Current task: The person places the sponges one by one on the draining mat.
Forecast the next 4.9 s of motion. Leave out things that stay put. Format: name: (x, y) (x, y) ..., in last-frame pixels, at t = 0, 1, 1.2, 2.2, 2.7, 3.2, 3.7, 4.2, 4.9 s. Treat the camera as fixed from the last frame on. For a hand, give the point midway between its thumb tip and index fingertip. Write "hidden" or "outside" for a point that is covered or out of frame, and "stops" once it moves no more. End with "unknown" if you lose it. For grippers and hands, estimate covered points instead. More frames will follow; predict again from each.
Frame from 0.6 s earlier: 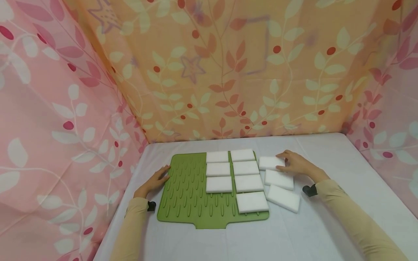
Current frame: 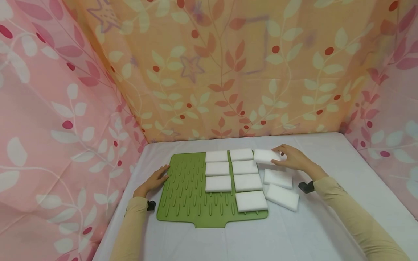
white rectangular sponge: (267, 157) (243, 167) (237, 170) (221, 191) (219, 200) stops
right hand: (272, 157) (247, 166) (242, 170) (226, 191) (223, 199) (222, 202) (222, 204) (224, 202) (243, 186)

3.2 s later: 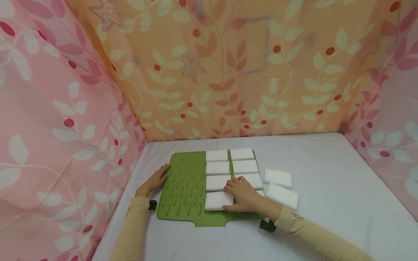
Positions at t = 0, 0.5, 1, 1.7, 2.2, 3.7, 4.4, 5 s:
white rectangular sponge: (278, 178) (278, 178) (278, 178) (278, 178) hidden (278, 176) (281, 170) (269, 162)
right hand: (223, 201) (222, 203) (224, 201) (243, 186) (259, 180) (283, 181) (287, 173) (274, 164)

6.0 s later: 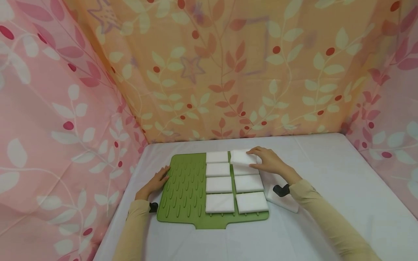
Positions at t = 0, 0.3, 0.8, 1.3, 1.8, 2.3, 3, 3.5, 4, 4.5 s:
white rectangular sponge: (244, 159) (237, 159) (227, 159) (217, 160) (206, 162) (196, 165) (191, 169) stops
right hand: (248, 160) (241, 160) (231, 161) (220, 161) (208, 164) (198, 166) (192, 170) (193, 171) (194, 170) (201, 170)

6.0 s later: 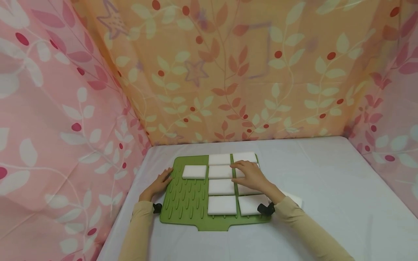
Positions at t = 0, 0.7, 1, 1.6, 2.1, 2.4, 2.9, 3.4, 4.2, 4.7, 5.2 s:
white rectangular sponge: (291, 200) (291, 200) (291, 200) (291, 200) (291, 200) (291, 200) (285, 200) (286, 200) (282, 189) (267, 184) (250, 182)
right hand: (231, 174) (248, 175) (256, 175) (272, 180) (279, 190) (284, 195) (289, 202) (293, 204) (289, 193) (274, 187) (255, 183)

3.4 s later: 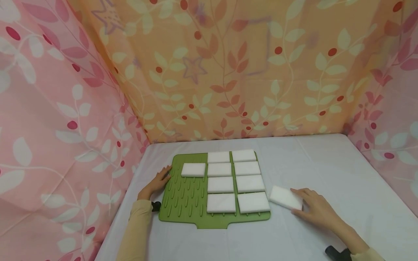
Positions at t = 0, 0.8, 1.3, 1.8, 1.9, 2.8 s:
white rectangular sponge: (286, 198) (282, 187) (267, 183) (249, 180) (246, 179) (217, 179)
right hand: (293, 202) (288, 191) (273, 185) (255, 181) (251, 181) (222, 180)

